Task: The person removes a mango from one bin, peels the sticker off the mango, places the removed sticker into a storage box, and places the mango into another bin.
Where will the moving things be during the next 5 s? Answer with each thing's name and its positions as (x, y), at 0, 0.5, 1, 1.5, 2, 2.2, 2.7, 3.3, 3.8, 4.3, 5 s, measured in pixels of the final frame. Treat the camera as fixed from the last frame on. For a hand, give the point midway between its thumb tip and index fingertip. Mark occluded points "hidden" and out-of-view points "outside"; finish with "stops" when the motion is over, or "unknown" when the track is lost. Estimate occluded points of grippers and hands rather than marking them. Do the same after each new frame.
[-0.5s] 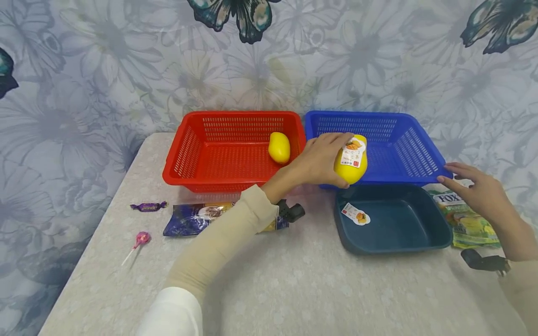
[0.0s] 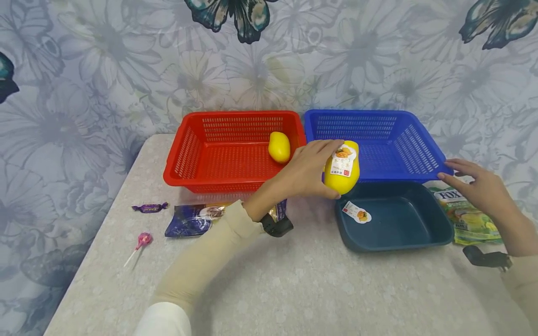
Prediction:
yellow mango: (342, 168) (331, 183) (321, 200) (315, 210) (311, 220) (309, 225) (306, 232) (302, 239) stops
white fruit sticker: (343, 161) (331, 175) (320, 192) (313, 204) (310, 215) (308, 218) (306, 227) (302, 234) stops
left hand: (335, 168) (323, 183) (313, 200) (307, 211) (303, 221) (302, 225) (299, 233) (295, 240) stops
right hand: (435, 170) (436, 170) (436, 170) (436, 170) (436, 170) (436, 170) (436, 170) (436, 169) (417, 168) (370, 187) (342, 202)

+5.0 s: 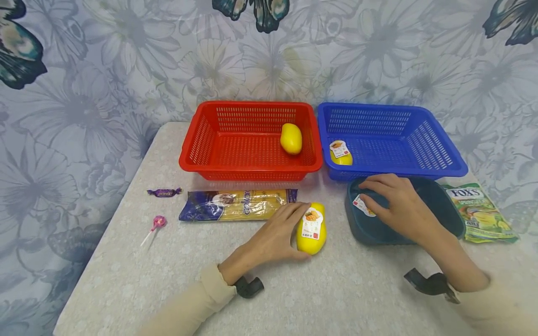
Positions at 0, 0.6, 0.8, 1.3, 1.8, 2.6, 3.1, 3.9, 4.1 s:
white fruit sticker: (312, 223) (312, 223) (312, 223) (311, 223) (311, 224) (354, 189) (394, 206) (369, 210) (369, 210)
right hand: (354, 195) (331, 207) (324, 210) (314, 215) (313, 216) (360, 189) (387, 196) (372, 186) (360, 184)

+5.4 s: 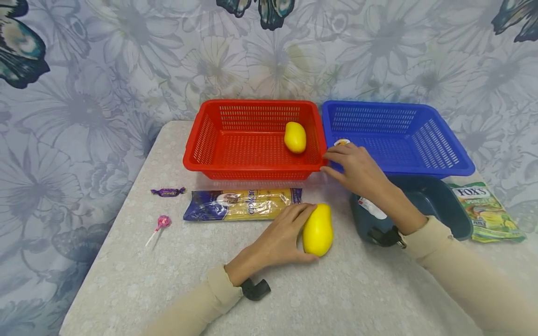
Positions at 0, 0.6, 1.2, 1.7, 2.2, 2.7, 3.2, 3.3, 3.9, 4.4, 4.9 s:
yellow mango: (318, 231) (311, 225) (278, 167) (270, 131) (273, 108) (273, 111) (273, 126) (273, 131) (274, 137) stops
left hand: (310, 231) (301, 225) (270, 170) (263, 132) (265, 108) (267, 112) (265, 126) (265, 130) (266, 137) (263, 133) (262, 119)

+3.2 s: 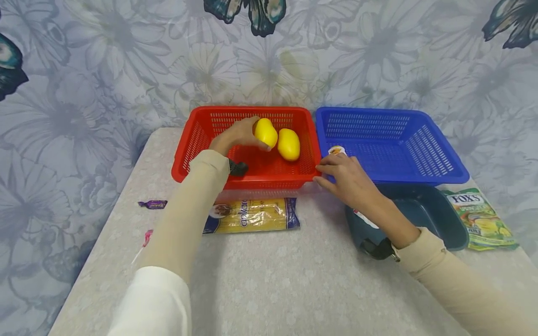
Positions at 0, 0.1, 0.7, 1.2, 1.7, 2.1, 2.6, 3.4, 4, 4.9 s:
yellow mango: (266, 133) (265, 139) (266, 145) stops
left hand: (257, 134) (257, 138) (258, 144) (256, 140) (254, 127) (248, 128) (225, 139) (180, 165) (174, 175) (176, 176)
right hand: (308, 176) (308, 177) (309, 176) (309, 177) (309, 176) (308, 176) (309, 176) (309, 176) (309, 176) (363, 169)

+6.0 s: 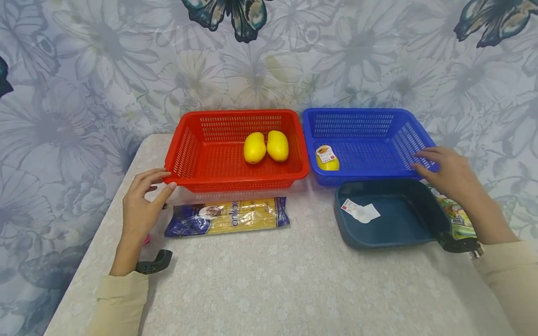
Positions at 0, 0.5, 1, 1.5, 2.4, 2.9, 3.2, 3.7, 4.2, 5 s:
left hand: (166, 178) (166, 179) (166, 179) (174, 171) (268, 143) (293, 142) (306, 142) (327, 144) (332, 150) (320, 157)
right hand: (408, 162) (426, 161) (435, 165) stops

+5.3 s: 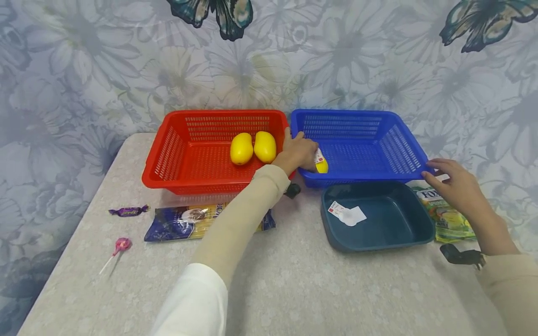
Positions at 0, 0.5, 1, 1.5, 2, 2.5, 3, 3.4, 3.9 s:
yellow mango with sticker: (317, 161) (320, 156) (325, 147) (319, 155) (307, 177) (294, 204) (284, 225) (281, 236) (280, 247)
left hand: (309, 160) (316, 152) (320, 145) (315, 153) (301, 176) (287, 202) (278, 225) (275, 236) (274, 247)

